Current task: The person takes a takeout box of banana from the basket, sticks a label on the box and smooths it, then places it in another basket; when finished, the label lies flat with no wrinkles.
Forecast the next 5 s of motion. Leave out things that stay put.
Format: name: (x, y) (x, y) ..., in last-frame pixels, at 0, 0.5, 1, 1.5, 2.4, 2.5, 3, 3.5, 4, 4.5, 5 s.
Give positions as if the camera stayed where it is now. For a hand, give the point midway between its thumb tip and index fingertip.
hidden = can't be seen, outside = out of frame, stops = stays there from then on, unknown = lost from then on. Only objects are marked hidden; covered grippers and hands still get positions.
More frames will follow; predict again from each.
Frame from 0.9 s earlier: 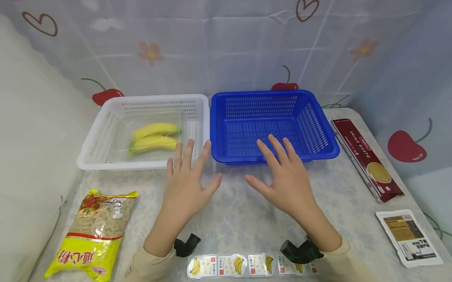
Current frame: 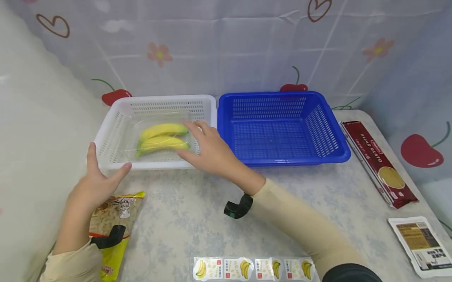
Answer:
clear plastic box of bananas: (160, 136) (159, 136) (159, 136) (159, 137) (157, 131) (158, 129) (175, 122) (193, 128) (207, 141) (215, 153) (219, 165)
right hand: (182, 136) (172, 128) (175, 125) (177, 123) (178, 113) (181, 111) (205, 102) (225, 112) (241, 125) (251, 138) (257, 150)

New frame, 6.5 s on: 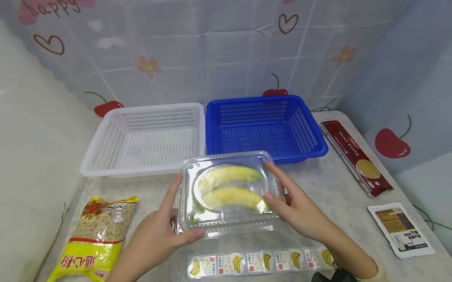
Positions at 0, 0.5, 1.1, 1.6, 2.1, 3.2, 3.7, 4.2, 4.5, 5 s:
clear plastic box of bananas: (227, 193) (236, 201) (252, 201) (266, 198) (269, 196) stops
banana label sticker: (202, 266) (202, 266) (202, 266) (202, 266) (202, 266) (202, 266) (202, 266) (202, 266) (200, 261) (193, 249)
strip of banana labels: (259, 262) (259, 262) (259, 262) (259, 262) (259, 262) (259, 262) (259, 262) (259, 262) (259, 258) (247, 241)
left hand: (195, 202) (205, 212) (223, 210) (238, 203) (241, 200) (224, 210) (198, 253) (193, 263) (193, 259) (189, 251)
right hand: (267, 179) (275, 189) (289, 192) (301, 187) (304, 186) (306, 184) (237, 234) (209, 254) (203, 256) (196, 243)

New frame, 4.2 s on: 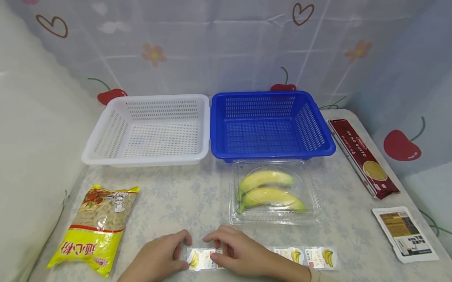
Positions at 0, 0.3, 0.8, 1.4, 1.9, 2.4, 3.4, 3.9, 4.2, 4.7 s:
banana label sticker: (202, 259) (200, 255) (193, 243) (193, 242) (192, 242) (190, 240) (183, 238) (188, 234) (202, 217) (242, 193)
strip of banana labels: (260, 258) (259, 256) (248, 237) stops
left hand: (193, 257) (192, 253) (189, 245) (188, 241) (187, 238) (185, 237) (179, 233) (181, 226) (194, 216) (237, 192)
right hand: (209, 249) (203, 250) (196, 238) (195, 238) (195, 239) (194, 237) (189, 239) (193, 236) (208, 220) (245, 196)

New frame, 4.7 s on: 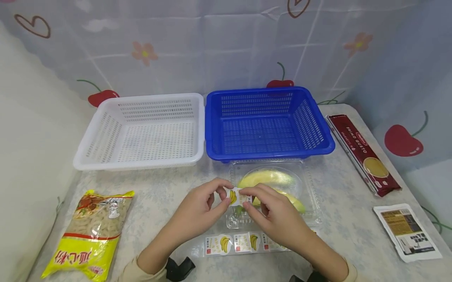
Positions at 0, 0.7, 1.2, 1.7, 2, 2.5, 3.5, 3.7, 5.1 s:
banana label sticker: (239, 197) (273, 180) (274, 180) (273, 180) (273, 181) (273, 181) stops
left hand: (234, 195) (269, 177) (268, 177) (268, 177) (269, 182) (265, 183) (259, 184) (253, 185) (245, 191)
right hand: (242, 200) (279, 180) (279, 180) (279, 182) (282, 182) (288, 183) (304, 162) (316, 147) (322, 131)

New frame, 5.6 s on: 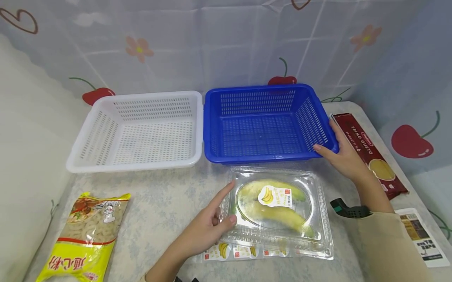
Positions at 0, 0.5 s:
clear plastic box of bananas: (275, 209) (268, 215)
left hand: (237, 200) (221, 199)

